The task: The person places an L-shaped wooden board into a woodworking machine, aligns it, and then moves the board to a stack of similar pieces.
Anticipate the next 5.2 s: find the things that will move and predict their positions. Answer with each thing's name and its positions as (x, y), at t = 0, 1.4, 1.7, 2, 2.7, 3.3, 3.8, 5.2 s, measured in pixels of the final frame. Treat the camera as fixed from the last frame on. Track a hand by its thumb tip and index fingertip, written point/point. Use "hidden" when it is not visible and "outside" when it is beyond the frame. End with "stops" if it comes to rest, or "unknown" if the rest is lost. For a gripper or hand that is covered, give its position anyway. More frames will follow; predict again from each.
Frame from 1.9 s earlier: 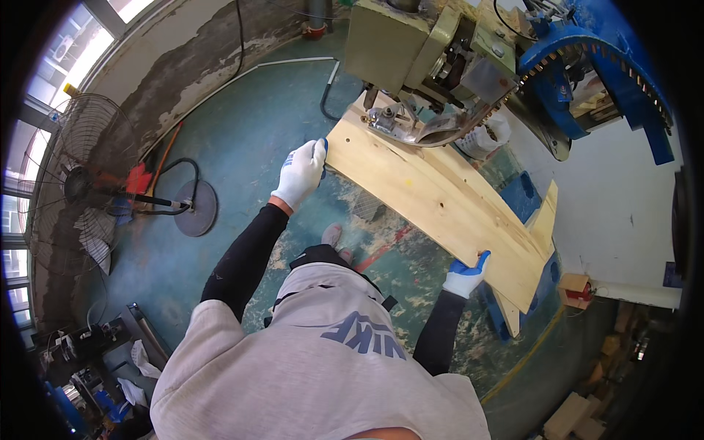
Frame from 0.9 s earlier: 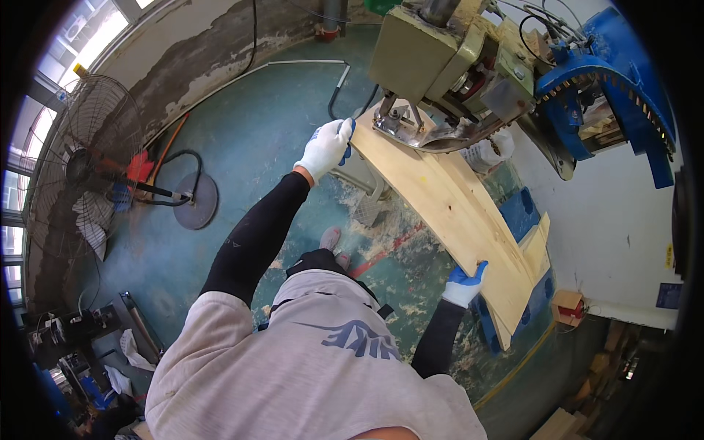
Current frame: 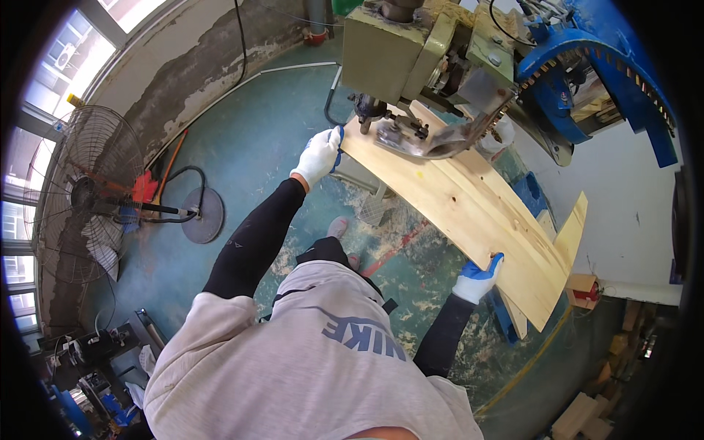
L-shaped wooden board with knots: (480, 209) (479, 223) (479, 223) (480, 221) (480, 221) (478, 216) (480, 216) (494, 235)
left hand: (338, 130)/(337, 149) (343, 127)/(343, 143) (344, 127)/(346, 141) (343, 129)/(345, 143) (343, 128)/(342, 142) (344, 130)/(343, 130) (365, 132)/(367, 117) unknown
right hand: (503, 258)/(497, 248) (495, 279)/(491, 270) (494, 278)/(490, 268) (495, 278)/(491, 269) (496, 278)/(490, 269) (495, 275)/(490, 265) (495, 276)/(490, 267) (488, 264)/(485, 258)

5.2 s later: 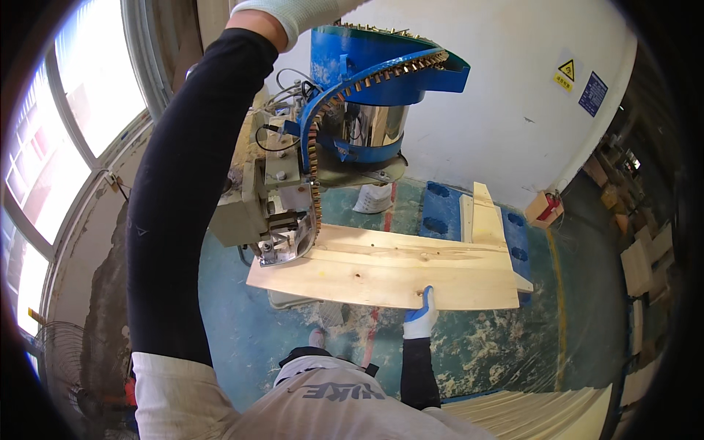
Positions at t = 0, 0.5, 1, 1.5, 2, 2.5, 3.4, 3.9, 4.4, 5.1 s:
L-shaped wooden board with knots: (418, 267) (405, 263) (396, 265) (391, 263) (329, 308) (312, 312) (311, 305) (310, 305) (326, 307) (262, 324)
left hand: outside (233, 270)/(230, 264) (252, 274)/(258, 284) (251, 279)/(258, 288) (190, 328)/(200, 327) (177, 301)/(186, 302) (183, 278)/(189, 278) (184, 271)/(189, 272) (156, 289)/(172, 282) (176, 329)/(184, 323)
right hand: (431, 290)/(426, 287) (437, 289)/(428, 288) (441, 284)/(431, 281) (443, 282)/(433, 280) (384, 330)/(377, 331) (357, 336)/(348, 335) (384, 332)/(380, 320) (402, 336)/(398, 325) (388, 347)/(386, 336) (402, 369)/(395, 350)

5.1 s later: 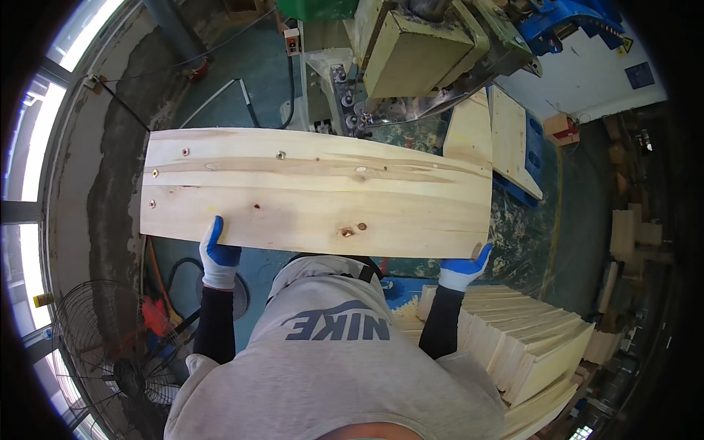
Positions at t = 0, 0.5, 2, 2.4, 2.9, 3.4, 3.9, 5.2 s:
L-shaped wooden board with knots: (347, 192) (328, 174) (329, 150) (329, 150) (327, 147) (327, 152) (323, 149) (252, 195)
left hand: (217, 223)/(225, 211) (200, 189)/(208, 177) (219, 173)/(229, 163) (267, 174)/(273, 165) (262, 166)/(273, 158) (262, 172)/(270, 163) (257, 160)/(262, 148) (204, 220)/(206, 216)
right hand: (488, 243)/(478, 223) (469, 210)/(472, 200) (468, 183)/(473, 174) (466, 186)/(470, 178) (470, 178)/(464, 179) (476, 177)/(470, 180) (466, 189)/(460, 187) (383, 189)/(379, 183)

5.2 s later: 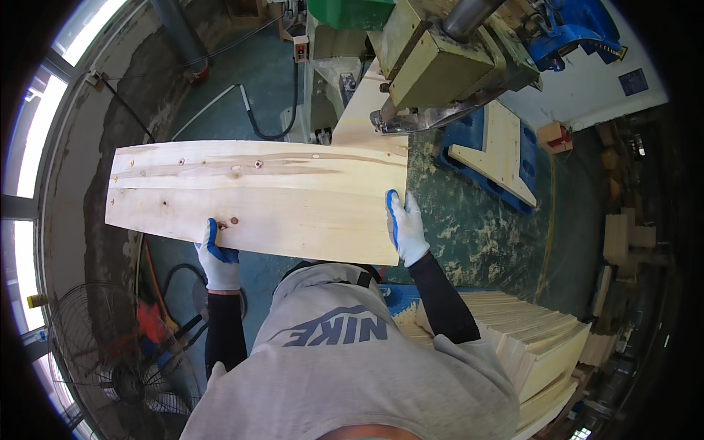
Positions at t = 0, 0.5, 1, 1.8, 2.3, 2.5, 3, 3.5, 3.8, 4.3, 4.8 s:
L-shaped wooden board with knots: (264, 196) (257, 189) (253, 177) (193, 211) (197, 219) (198, 216) (198, 211) (197, 212) (199, 215) (170, 192) (180, 240)
left hand: (212, 220)/(214, 217) (214, 215)/(210, 202) (233, 198)/(226, 185) (146, 213)/(147, 200) (153, 219)/(156, 209) (156, 214)/(157, 204) (156, 208)/(159, 197) (155, 211)/(158, 200) (152, 220)/(154, 209) (92, 187)/(101, 176) (126, 225)/(136, 217)
right hand: (392, 194)/(388, 188) (389, 197)/(386, 191) (381, 198)/(380, 201) (351, 178)/(346, 177) (351, 160)/(345, 153) (351, 162)/(345, 157) (349, 168)/(343, 165) (353, 163)/(346, 158) (354, 165)/(346, 156) (356, 154)/(340, 152) (340, 207)/(330, 195)

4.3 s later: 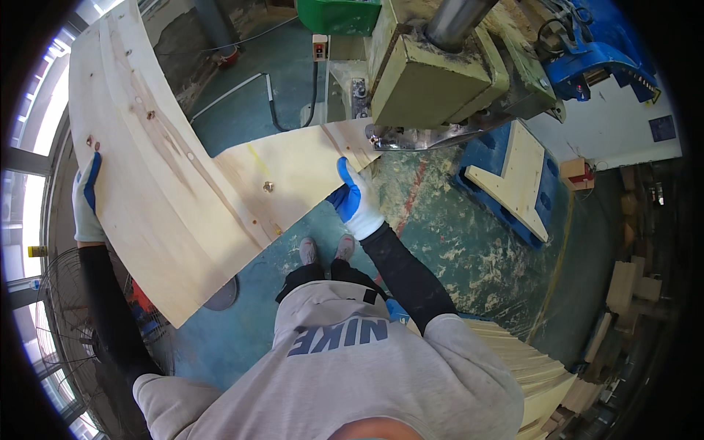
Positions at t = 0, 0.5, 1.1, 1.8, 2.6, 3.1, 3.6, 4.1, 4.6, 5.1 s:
L-shaped wooden board with knots: (160, 176) (168, 221) (386, 263) (561, 208) (569, 193) (536, 187) (530, 184) (530, 184) (537, 189) (537, 189)
left hand: (96, 160)/(106, 151) (125, 198)/(136, 192) (340, 233)/(346, 239) (546, 182)/(542, 182) (552, 213)/(549, 206) (521, 211)/(518, 205) (517, 206)/(514, 200) (518, 205)/(514, 201) (534, 221)/(529, 219) (544, 336)/(545, 331)
right hand: (346, 163)/(332, 158) (324, 214)/(318, 200) (501, 259)/(500, 254) (576, 265)/(578, 264) (568, 210)/(568, 210) (540, 203)/(539, 204) (531, 205)/(533, 206) (532, 205)/(533, 205) (545, 203)/(541, 203) (540, 241)/(536, 242)

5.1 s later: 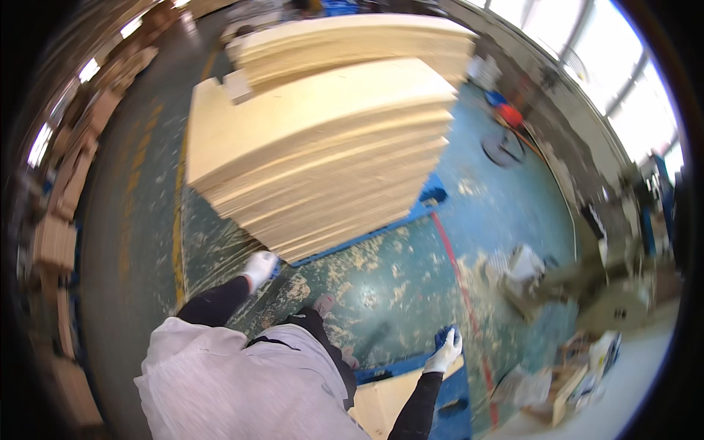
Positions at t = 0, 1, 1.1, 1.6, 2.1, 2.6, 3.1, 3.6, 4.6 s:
plain L-shaped wooden board: (292, 115) (330, 188) (365, 216) (486, 293) (524, 260) (547, 244) (555, 212) (555, 193) (560, 193)
left hand: (275, 253)/(276, 263) (237, 252)/(231, 237) (267, 264)/(257, 244) (445, 223)/(448, 220) (503, 199)/(493, 200) (535, 186)/(529, 185) (546, 168)/(544, 168) (563, 160)/(567, 159) (570, 172)/(575, 174)
right hand: (453, 329)/(452, 325) (390, 199)/(391, 189) (433, 249)/(426, 236) (487, 367)/(490, 350) (520, 310)/(518, 304) (547, 281)/(543, 282) (551, 248)/(549, 254) (532, 243)/(532, 248) (538, 245)/(536, 249)

